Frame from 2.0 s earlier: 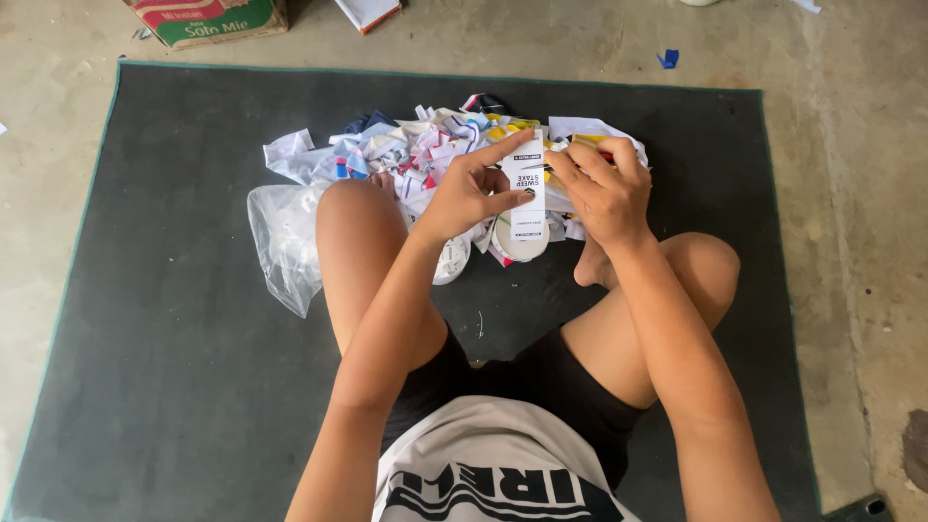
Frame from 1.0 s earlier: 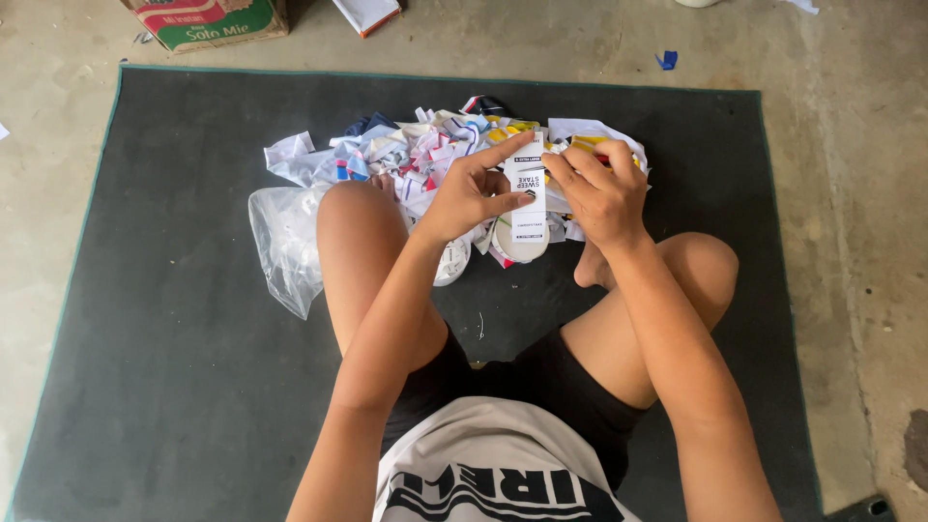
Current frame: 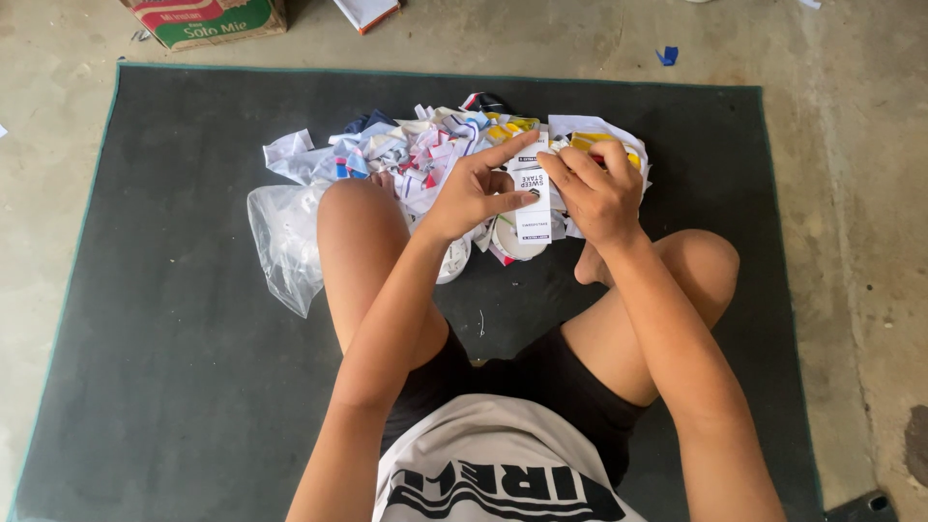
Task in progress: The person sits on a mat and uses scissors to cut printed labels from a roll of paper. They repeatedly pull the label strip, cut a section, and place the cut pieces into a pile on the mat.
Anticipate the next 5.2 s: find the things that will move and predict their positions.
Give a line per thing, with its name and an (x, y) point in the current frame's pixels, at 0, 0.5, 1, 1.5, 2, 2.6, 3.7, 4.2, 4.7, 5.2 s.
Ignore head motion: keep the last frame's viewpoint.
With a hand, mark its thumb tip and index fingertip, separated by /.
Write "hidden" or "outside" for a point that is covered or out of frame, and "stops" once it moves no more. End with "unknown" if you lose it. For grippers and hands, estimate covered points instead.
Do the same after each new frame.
small thread scissors: (548, 170) (548, 168) (569, 146) (586, 142) (599, 152) (634, 131) (623, 133) (622, 133) (616, 135) (578, 158)
white printed label strip: (529, 155) (529, 155) (522, 144) (527, 143) (534, 149) (555, 143) (550, 161) (550, 164) (546, 161) (524, 123)
stack of cut white labels: (534, 206) (533, 206) (528, 204) (529, 202) (533, 208) (513, 193) (446, 225) hidden hidden hidden
left hand: (533, 202)/(533, 132) (534, 201)/(533, 132) (531, 195)/(525, 113) (535, 200)/(532, 119) (538, 208)/(540, 129) (521, 201)/(529, 164) (452, 224)/(450, 220) (456, 237)/(455, 234) (477, 200)/(470, 192) (479, 101)/(476, 52)
right hand: (558, 156)/(543, 157) (557, 159)/(543, 158) (573, 151)/(574, 132) (583, 144)/(564, 134) (563, 171)/(552, 144) (591, 140)/(585, 119) (586, 136)/(586, 122) (586, 138)/(589, 124) (582, 136)/(582, 124) (548, 174)/(534, 157)

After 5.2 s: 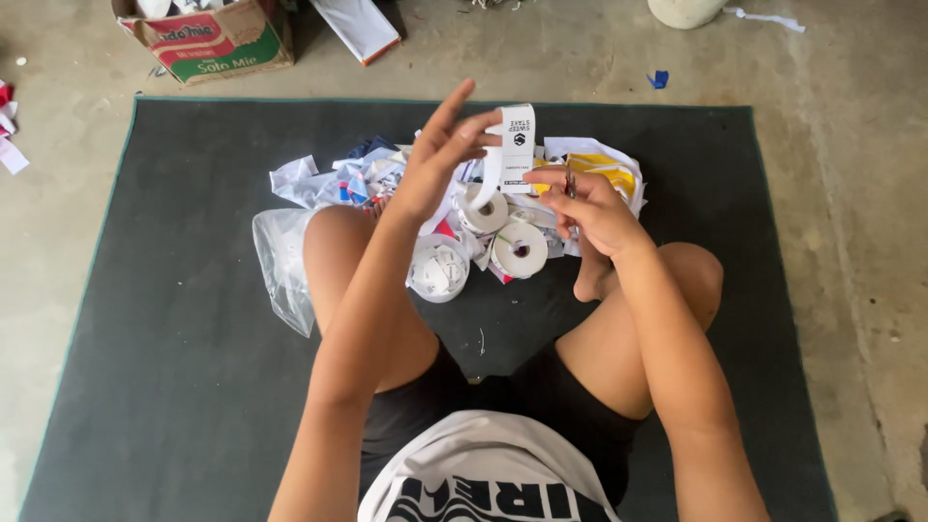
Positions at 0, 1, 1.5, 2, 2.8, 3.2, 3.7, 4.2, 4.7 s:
small thread scissors: (570, 180) (559, 220) (562, 218) (575, 198) (555, 169) (547, 175) (545, 181) stops
white printed label strip: (516, 148) (505, 186) (503, 192) (487, 160) (516, 182) (523, 180) (523, 166) stops
left hand: (473, 129)/(470, 83) (507, 180)/(489, 128) (495, 176)/(496, 144) (488, 171)/(467, 122) (519, 205)/(511, 137) (526, 207)/(521, 139) (528, 207)/(525, 145) (529, 207)/(525, 140) (529, 205)/(524, 137)
right hand: (541, 196)/(528, 180) (528, 242)/(516, 223) (532, 236)/(522, 223) (542, 207)/(540, 186) (555, 172)/(561, 151) (550, 178)/(552, 158) (550, 180)/(549, 163) stops

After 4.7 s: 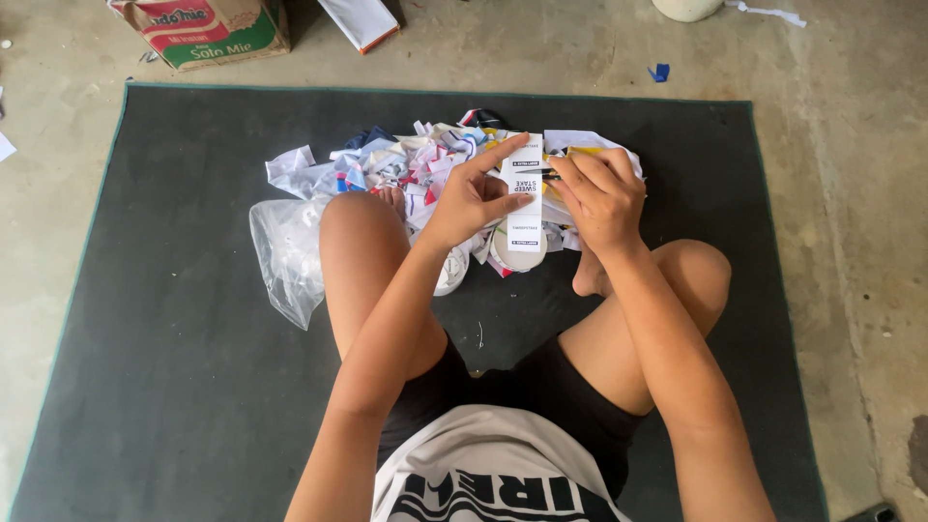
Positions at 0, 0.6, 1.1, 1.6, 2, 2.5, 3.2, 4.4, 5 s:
small thread scissors: (544, 173) (543, 174) (544, 174) (542, 176) (544, 178) (559, 158) (597, 153) (620, 146) (621, 145)
stack of cut white labels: (523, 215) (522, 216) (524, 217) (525, 217) (526, 218) (524, 214) (521, 206) (459, 183) hidden
left hand: (531, 198)/(527, 128) (525, 201)/(522, 139) (523, 203)/(521, 145) (528, 204)/(526, 141) (529, 204)/(527, 142) (528, 199)/(520, 129) (520, 194)/(515, 129) (468, 202)/(468, 201) (420, 242)/(421, 244)
right hand: (552, 173)/(551, 157) (551, 173)/(548, 159) (550, 174)/(547, 158) (550, 175)/(545, 161) (551, 168)/(543, 165) (565, 164)/(568, 148) (565, 169)/(562, 149) (583, 148)/(574, 131) (585, 143)/(572, 135)

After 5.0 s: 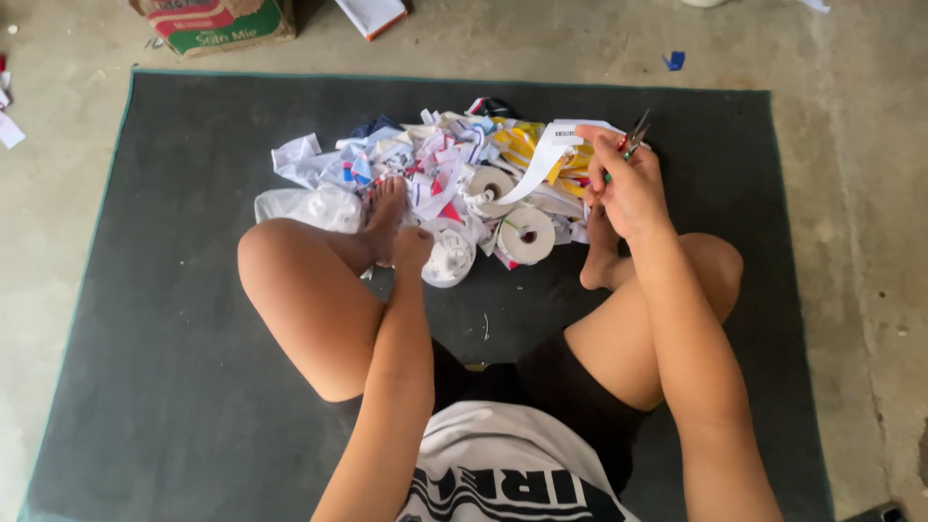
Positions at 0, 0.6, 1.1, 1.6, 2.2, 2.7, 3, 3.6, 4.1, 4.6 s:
small thread scissors: (634, 141) (607, 147) (579, 173) (562, 209) (577, 200) (597, 218) (564, 197) (522, 213) (524, 212) (582, 174)
white printed label strip: (541, 161) (532, 164) (515, 129) (494, 125) (507, 115) (556, 127) (513, 195) (515, 164) (510, 161) (533, 151)
left hand: (426, 235)/(427, 237) (498, 195)/(491, 176) (511, 125)/(517, 92) (429, 99)/(441, 66) (449, 101)/(445, 70) (385, 72)/(364, 59) (502, 180)/(497, 156) (502, 167)/(493, 139) (502, 170)/(491, 124) (503, 147)/(501, 122)
right hand: (596, 138)/(583, 129) (570, 150)/(565, 137) (550, 182)/(535, 177) (573, 218)/(580, 213) (599, 212)/(607, 199) (592, 223)/(616, 212) (541, 205)/(549, 218) (519, 191)/(517, 177) (513, 191)/(515, 180) (549, 157)/(545, 155)

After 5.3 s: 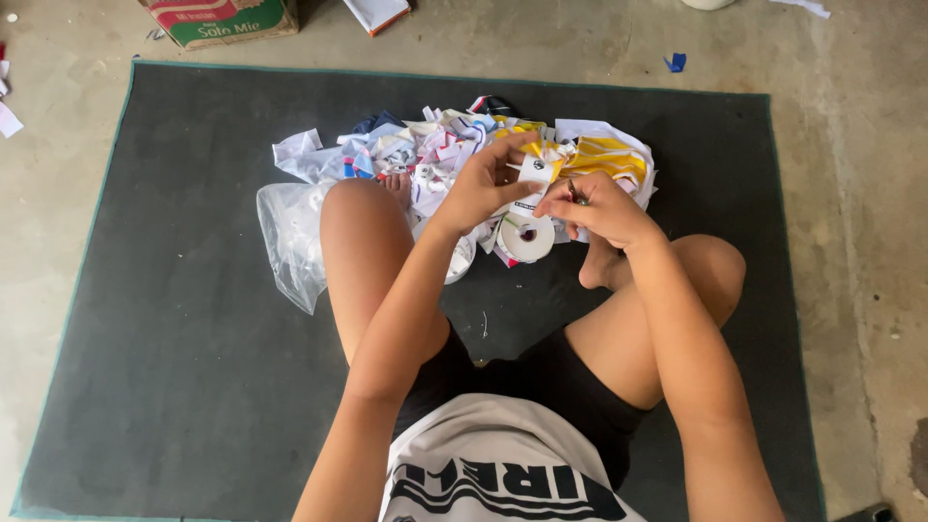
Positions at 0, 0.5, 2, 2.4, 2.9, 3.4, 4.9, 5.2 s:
small thread scissors: (573, 191) (574, 214) (557, 171) (554, 172) stops
white printed label strip: (531, 181) (526, 185) (534, 182) (530, 152) (533, 155) stops
right hand: (541, 208)/(537, 208) (542, 234)/(538, 232) (559, 174)/(557, 146) (556, 174)/(548, 145) (556, 171)/(556, 153) stops

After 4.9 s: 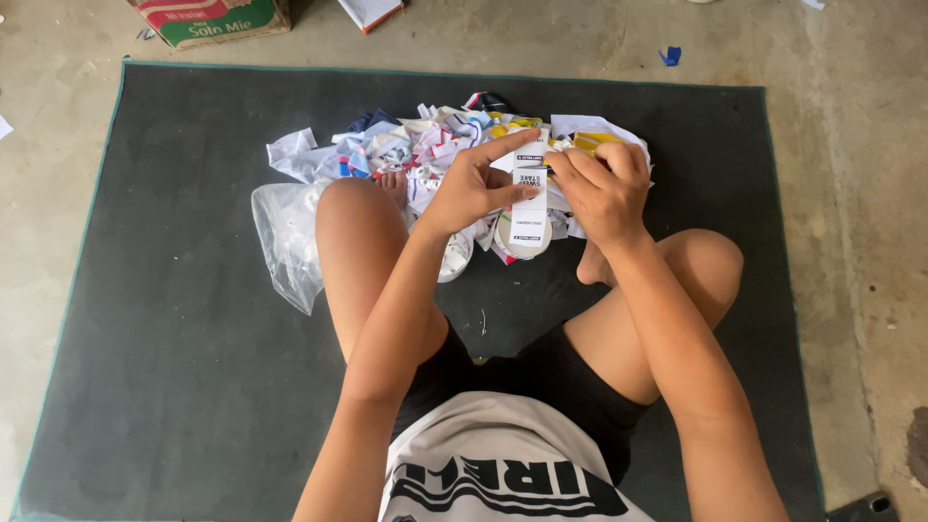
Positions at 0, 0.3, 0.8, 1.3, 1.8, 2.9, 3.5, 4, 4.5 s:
small thread scissors: (545, 168) (543, 167) (546, 162) (546, 171) (546, 158) (615, 139) stops
white printed label strip: (529, 151) (532, 153) (526, 148) (534, 154) (532, 151) (558, 137) (547, 148) stops
stack of cut white labels: (528, 207) (529, 208) (523, 207) (531, 210) (529, 210) (517, 195) (468, 185) hidden hidden
left hand: (534, 193)/(537, 132) (535, 195)/(537, 134) (528, 189)/(531, 127) (537, 197)/(541, 135) (536, 196)/(537, 133) (523, 185)/(523, 142) (470, 192)/(471, 182) (440, 211)/(440, 197) (443, 223)/(442, 221)
right hand: (551, 164)/(551, 158) (554, 160)/(552, 154) (565, 163)/(558, 146) (556, 159)/(548, 158) (559, 157)/(557, 143) (606, 133)/(602, 113) (597, 131)/(596, 114) stops

